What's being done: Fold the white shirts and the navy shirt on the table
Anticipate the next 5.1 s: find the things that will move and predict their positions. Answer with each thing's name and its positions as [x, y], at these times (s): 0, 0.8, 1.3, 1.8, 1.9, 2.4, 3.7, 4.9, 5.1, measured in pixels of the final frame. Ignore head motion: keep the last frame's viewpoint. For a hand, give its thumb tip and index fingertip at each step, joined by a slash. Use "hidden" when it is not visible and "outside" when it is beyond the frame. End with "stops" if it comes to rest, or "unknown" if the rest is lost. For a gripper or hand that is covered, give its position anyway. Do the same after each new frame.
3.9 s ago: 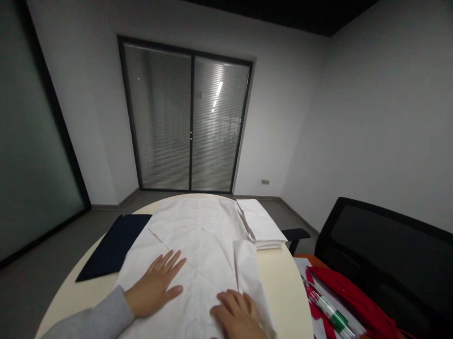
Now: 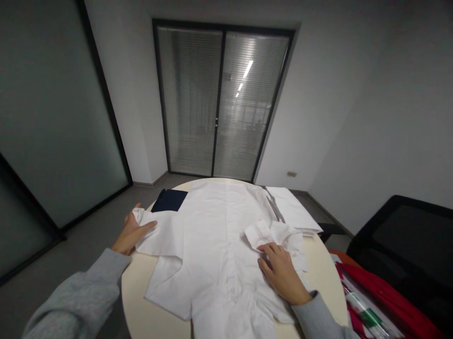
white long-sleeved shirt: [223, 250] [223, 247] [226, 247] [230, 245] [226, 244] [224, 245] [224, 239] [215, 247] [214, 248]
right hand: [263, 260]/[257, 252] [267, 258]/[261, 253] [268, 261]/[256, 247] [269, 257]/[259, 249] [267, 253]/[260, 249] [386, 289]/[394, 285] [257, 192]/[269, 182] [220, 234]/[217, 226] [217, 238]/[214, 228]

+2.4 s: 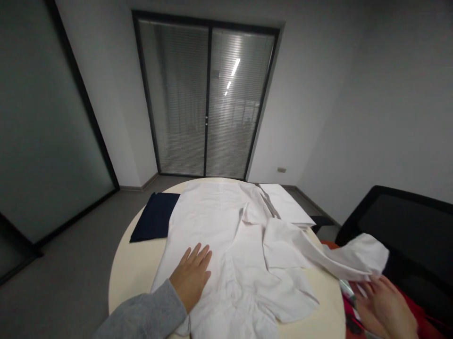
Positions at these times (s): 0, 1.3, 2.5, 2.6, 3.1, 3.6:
white long-sleeved shirt: [221, 248] [220, 242] [212, 251] [211, 252] [214, 251] [219, 254]
left hand: [205, 273]/[213, 255] [204, 276]/[214, 257] [163, 248]/[162, 233] [157, 248]/[159, 235] [189, 260]/[188, 239] [183, 261]/[184, 242]
right hand: [378, 278]/[384, 272] [252, 191]/[263, 180] [216, 237]/[212, 229] [213, 241]/[210, 231] [212, 244]/[209, 230] [229, 259]/[226, 244]

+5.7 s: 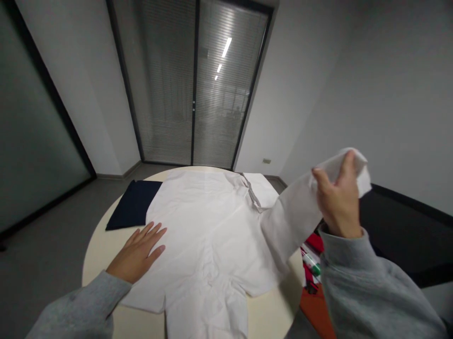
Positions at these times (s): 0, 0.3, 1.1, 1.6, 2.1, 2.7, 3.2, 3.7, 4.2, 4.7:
left hand: [161, 246]/[165, 230] [162, 244]/[166, 230] [176, 218]/[170, 207] [174, 217]/[170, 210] [171, 214]/[168, 209] [170, 215]/[169, 210] [170, 212]/[165, 211] [169, 210]/[166, 209] stops
right hand: [309, 166]/[342, 150] [184, 223]/[183, 204] [275, 264]/[261, 245] [281, 270]/[273, 249] [216, 242]/[210, 218] [219, 226]/[220, 213] [222, 222]/[225, 211] stops

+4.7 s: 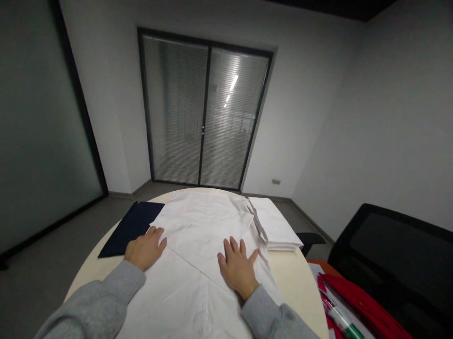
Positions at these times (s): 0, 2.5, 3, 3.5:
white long-sleeved shirt: [200, 261] [211, 256] [193, 271] [199, 267]
left hand: [164, 237]/[163, 234] [249, 201]/[245, 204] [233, 196]/[231, 191] unknown

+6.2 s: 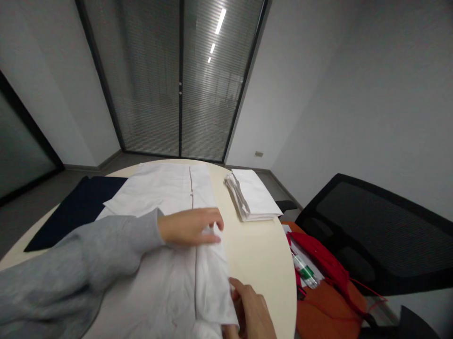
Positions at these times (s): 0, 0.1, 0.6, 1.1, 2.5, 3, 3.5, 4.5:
white long-sleeved shirt: [173, 250] [171, 245] [169, 249] [168, 248] [170, 232] [170, 232] [174, 232] [183, 234]
left hand: [218, 240]/[221, 232] [214, 282]/[221, 260] [209, 312]/[200, 316] [199, 325]/[195, 324] unknown
right hand: [233, 320]/[230, 285] [235, 322]/[230, 284] [240, 327]/[230, 282] [228, 309]/[214, 278] [190, 172]/[197, 167] [192, 172]/[197, 167] [182, 177]/[186, 168] [163, 282]/[160, 257]

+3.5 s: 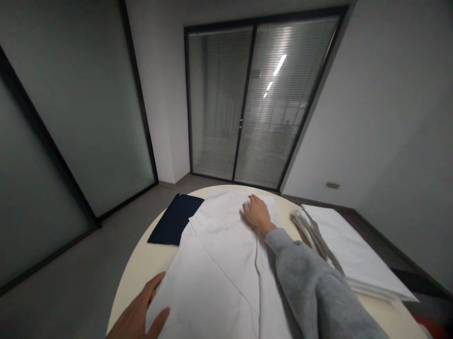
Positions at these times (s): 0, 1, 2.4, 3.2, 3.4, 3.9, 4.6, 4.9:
white long-sleeved shirt: [233, 265] [250, 274] [245, 263] [246, 266] [244, 266] [253, 260] [252, 290] [253, 290]
right hand: [246, 206]/[249, 198] [229, 326]/[226, 291] unknown

